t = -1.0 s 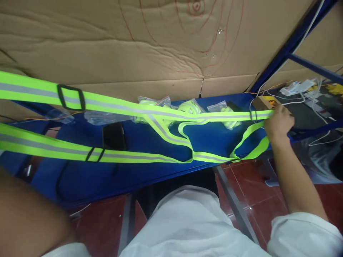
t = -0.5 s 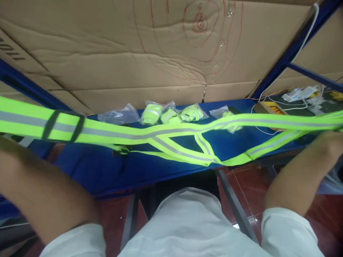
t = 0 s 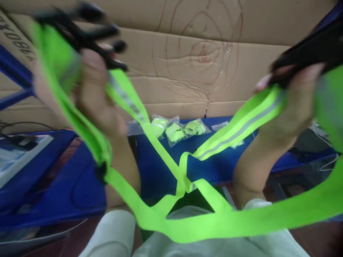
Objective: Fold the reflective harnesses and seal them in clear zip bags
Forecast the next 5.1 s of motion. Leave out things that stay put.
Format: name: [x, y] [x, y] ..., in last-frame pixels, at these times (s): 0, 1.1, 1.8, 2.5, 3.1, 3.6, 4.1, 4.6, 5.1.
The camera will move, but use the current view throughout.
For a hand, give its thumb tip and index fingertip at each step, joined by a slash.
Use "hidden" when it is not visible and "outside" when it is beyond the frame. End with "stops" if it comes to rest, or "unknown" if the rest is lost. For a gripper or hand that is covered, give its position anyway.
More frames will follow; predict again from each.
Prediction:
neon yellow reflective harness: [183, 182] [174, 136] [182, 136] [181, 141] [181, 135] [178, 136] [186, 137] [191, 133] [182, 140]
left hand: [110, 44]/[102, 34] [171, 87]/[162, 79] [170, 87]/[183, 87] [185, 102]/[185, 99] [195, 108]/[188, 95] [194, 111]/[186, 93] [206, 120]/[206, 113] [209, 133]/[210, 125] [199, 133]/[199, 128]
right hand: [285, 67]/[276, 59] [209, 101]/[192, 89] [198, 79]/[195, 73] [196, 92]/[189, 77] [190, 87]/[185, 98] [183, 108]/[180, 84] [203, 78]/[196, 96] [206, 79]/[209, 101] [184, 123]/[177, 108]

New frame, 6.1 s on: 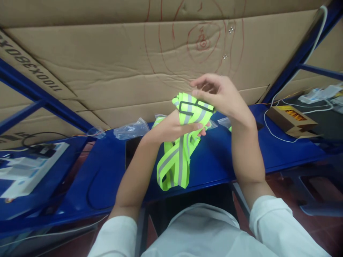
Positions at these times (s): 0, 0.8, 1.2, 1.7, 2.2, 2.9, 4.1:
neon yellow reflective harness: [183, 137] [192, 118] [196, 111] [197, 115] [187, 126] [191, 112] [193, 113]
left hand: [208, 126]/[208, 129] [203, 131]/[203, 124] [204, 122]/[202, 116] [208, 126]/[206, 122] [202, 121]/[199, 119] [202, 121]/[200, 109] [204, 125]/[202, 114]
right hand: [190, 89]/[190, 91] [190, 81]/[198, 98] [198, 79]/[202, 87] [195, 75]/[200, 87] unknown

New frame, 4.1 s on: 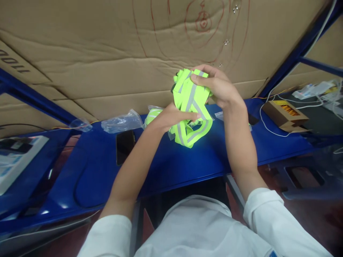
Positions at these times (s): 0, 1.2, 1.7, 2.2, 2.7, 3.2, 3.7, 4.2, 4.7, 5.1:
neon yellow reflective harness: [191, 104] [198, 94] [200, 91] [199, 88] [191, 96] [192, 99] [193, 99] [183, 106] [178, 111] [186, 109]
left hand: [203, 118]/[201, 106] [196, 103]/[195, 99] [210, 118]/[206, 108] [194, 123]/[196, 97] [202, 112]/[200, 101] [203, 111]/[200, 105] [203, 117]/[200, 105] [195, 114]/[194, 103] [189, 113]/[188, 99] [193, 109]/[193, 105]
right hand: [188, 76]/[191, 75] [203, 61]/[209, 54] [204, 60]/[210, 53] [206, 63]/[211, 56] [187, 79]/[182, 64] [189, 74]/[189, 64] [189, 76]/[190, 65] [182, 78]/[186, 83] [170, 108]/[167, 83] [179, 95]/[174, 80]

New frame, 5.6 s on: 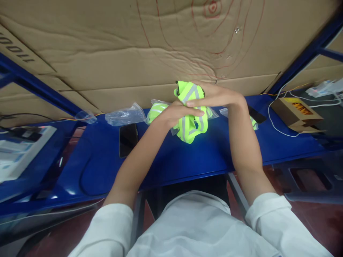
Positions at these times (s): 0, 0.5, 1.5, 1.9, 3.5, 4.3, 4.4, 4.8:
neon yellow reflective harness: [190, 109] [188, 106] [198, 93] [199, 91] [182, 90] [183, 82] [183, 80] [177, 76]
left hand: [207, 115]/[204, 105] [203, 109]/[203, 103] [210, 112]/[210, 108] [208, 115]/[208, 111] [194, 111]/[192, 113] [193, 97]/[192, 89] [191, 95]/[192, 82] [185, 81]/[178, 73]
right hand: [184, 105]/[182, 97] [182, 98]/[180, 82] [188, 76]/[192, 74] [193, 75]/[196, 69] [179, 112]/[173, 75] [184, 78]/[183, 77] [185, 74]/[182, 76] [179, 70]/[177, 63]

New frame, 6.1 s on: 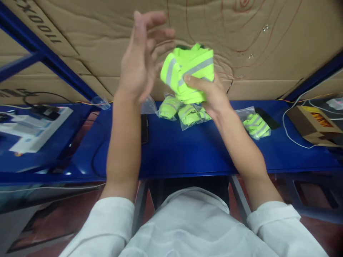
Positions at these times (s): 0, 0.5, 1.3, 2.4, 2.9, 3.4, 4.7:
neon yellow reflective harness: [189, 73] [222, 50] [206, 117] [205, 125] [200, 127] [198, 128] [193, 129]
clear zip bag: [147, 106] [139, 103] [174, 125] [176, 132] [173, 126] [170, 128] [168, 129]
left hand: [143, 21]/[165, 30] [154, 109]/[151, 100] [198, 132]/[194, 114] [201, 144]/[199, 111] [197, 142]/[199, 109] [195, 142]/[191, 119] [194, 140]/[190, 118]
right hand: [182, 75]/[181, 63] [214, 53]/[216, 40] [205, 120]/[206, 110] [201, 125]/[197, 119] [194, 130]/[193, 117] [196, 124]/[193, 118] [193, 129]/[189, 128]

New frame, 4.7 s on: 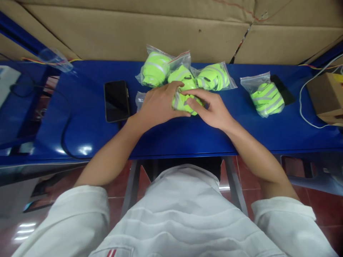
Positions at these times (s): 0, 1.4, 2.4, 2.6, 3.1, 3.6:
neon yellow reflective harness: [185, 101] [182, 108] [161, 107] [159, 109] [180, 110] [173, 110]
clear zip bag: [155, 102] [162, 109] [158, 106] [156, 107] [181, 106] [175, 105]
left hand: [188, 116]/[183, 87] [197, 116]/[193, 88] [191, 113]/[193, 97] [187, 115]/[199, 105] [185, 81]/[188, 68] [168, 72]/[168, 87]
right hand: [185, 101]/[180, 100] [188, 110]/[191, 116] [184, 116]/[178, 120] [175, 136]/[177, 130] [194, 94]/[193, 87] [193, 104]/[197, 100]

